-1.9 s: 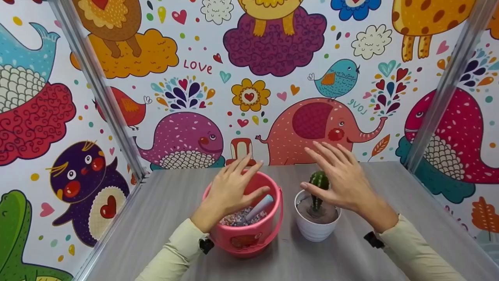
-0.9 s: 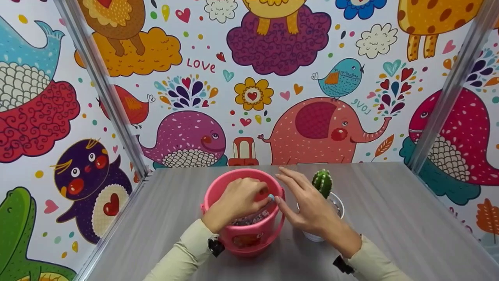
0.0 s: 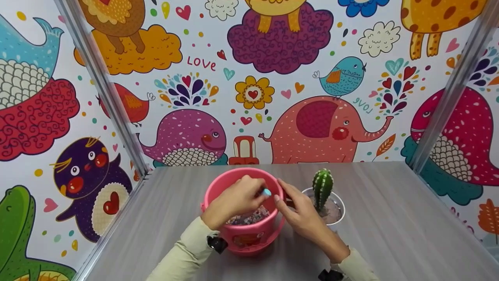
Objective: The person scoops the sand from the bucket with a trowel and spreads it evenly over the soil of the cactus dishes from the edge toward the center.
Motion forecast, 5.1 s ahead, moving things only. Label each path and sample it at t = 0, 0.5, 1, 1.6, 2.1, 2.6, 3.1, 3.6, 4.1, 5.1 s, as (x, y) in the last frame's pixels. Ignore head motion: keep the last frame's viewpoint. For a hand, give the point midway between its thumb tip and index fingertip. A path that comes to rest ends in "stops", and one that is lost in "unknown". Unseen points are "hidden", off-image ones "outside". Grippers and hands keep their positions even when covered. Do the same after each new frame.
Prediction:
light blue plastic trowel: (255, 203) (242, 201) (235, 203) (229, 209) (228, 210) (227, 210) (227, 209) (236, 211) (239, 208) (239, 197)
left hand: (268, 200) (252, 186) (240, 180) (223, 198) (226, 210) (224, 211) (226, 210) (231, 213) (230, 208) (226, 198)

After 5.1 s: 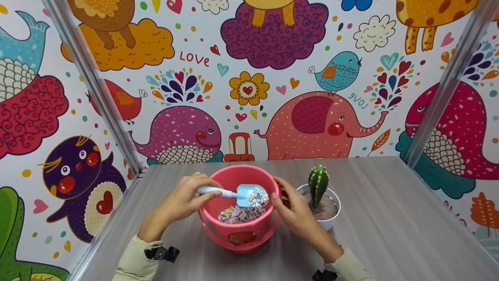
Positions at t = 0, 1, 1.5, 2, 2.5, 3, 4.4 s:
light blue plastic trowel: (235, 194) (238, 187) (245, 184) (254, 183) (264, 184) (271, 181) (278, 179)
left hand: (221, 196) (224, 190) (231, 186) (242, 184) (252, 183) (261, 181) (270, 180)
right hand: (271, 190) (279, 204) (308, 220) (329, 205) (324, 202) (325, 203) (321, 207)

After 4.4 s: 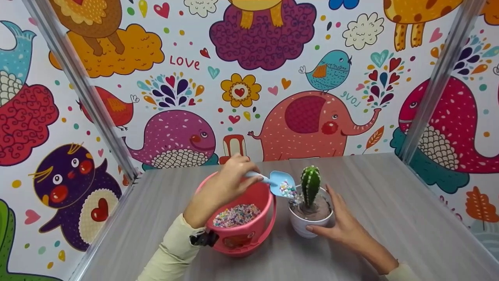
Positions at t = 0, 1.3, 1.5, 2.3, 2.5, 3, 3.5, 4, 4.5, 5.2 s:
light blue plastic trowel: (271, 181) (272, 181) (273, 182) (273, 177) (270, 177) (256, 178) (244, 178) (231, 184) (228, 190) (222, 192)
left hand: (262, 182) (266, 184) (268, 184) (267, 181) (262, 180) (244, 181) (229, 184) (215, 189) stops
right hand: (316, 207) (314, 208) (313, 208) (313, 209) (314, 209) (316, 205) (321, 202) (296, 212) (274, 203) (264, 195)

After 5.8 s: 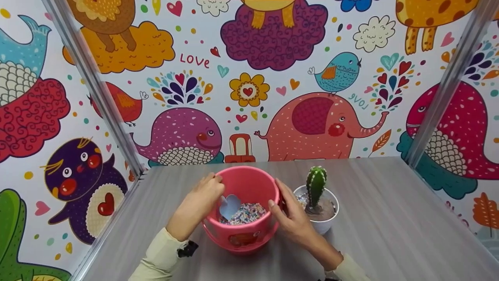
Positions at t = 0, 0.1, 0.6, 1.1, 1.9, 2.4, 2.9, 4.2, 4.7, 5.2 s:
light blue plastic trowel: (226, 203) (228, 205) (229, 208) (231, 209) (242, 207) (241, 203) (240, 199) (237, 190) (240, 188) (253, 188)
left hand: (222, 202) (222, 205) (223, 209) (226, 210) (232, 209) (232, 206) (230, 202) (225, 195) (228, 194) (240, 193)
right hand: (271, 194) (271, 194) (272, 194) (273, 194) (272, 194) (272, 194) (272, 194) (277, 205) (293, 213) (325, 211)

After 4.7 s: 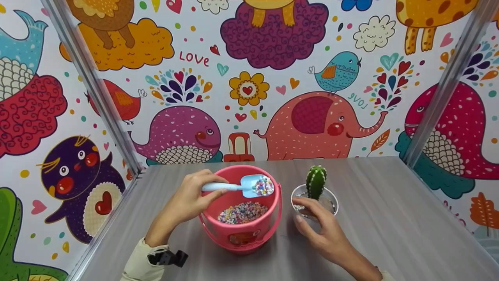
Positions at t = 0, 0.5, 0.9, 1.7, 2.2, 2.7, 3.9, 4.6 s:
light blue plastic trowel: (240, 187) (253, 187) (264, 187) (276, 186) (279, 188) (280, 186) (283, 186) (284, 187)
left hand: (228, 193) (240, 192) (252, 191) (268, 190) (272, 190) (272, 189) (276, 190) (278, 191)
right hand: (293, 212) (324, 211) (321, 204) (319, 208) stops

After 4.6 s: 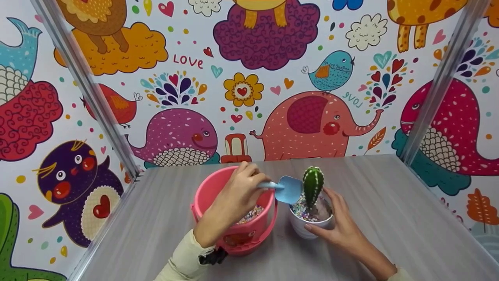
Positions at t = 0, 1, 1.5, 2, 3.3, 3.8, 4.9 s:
light blue plastic trowel: (278, 187) (255, 185) (237, 187) (226, 193) (218, 205) (222, 210) (229, 210)
left hand: (272, 192) (242, 189) (224, 192) (214, 197) (211, 200) (217, 207) (223, 213)
right hand: (314, 210) (314, 213) (289, 218) (269, 206) (267, 195) stops

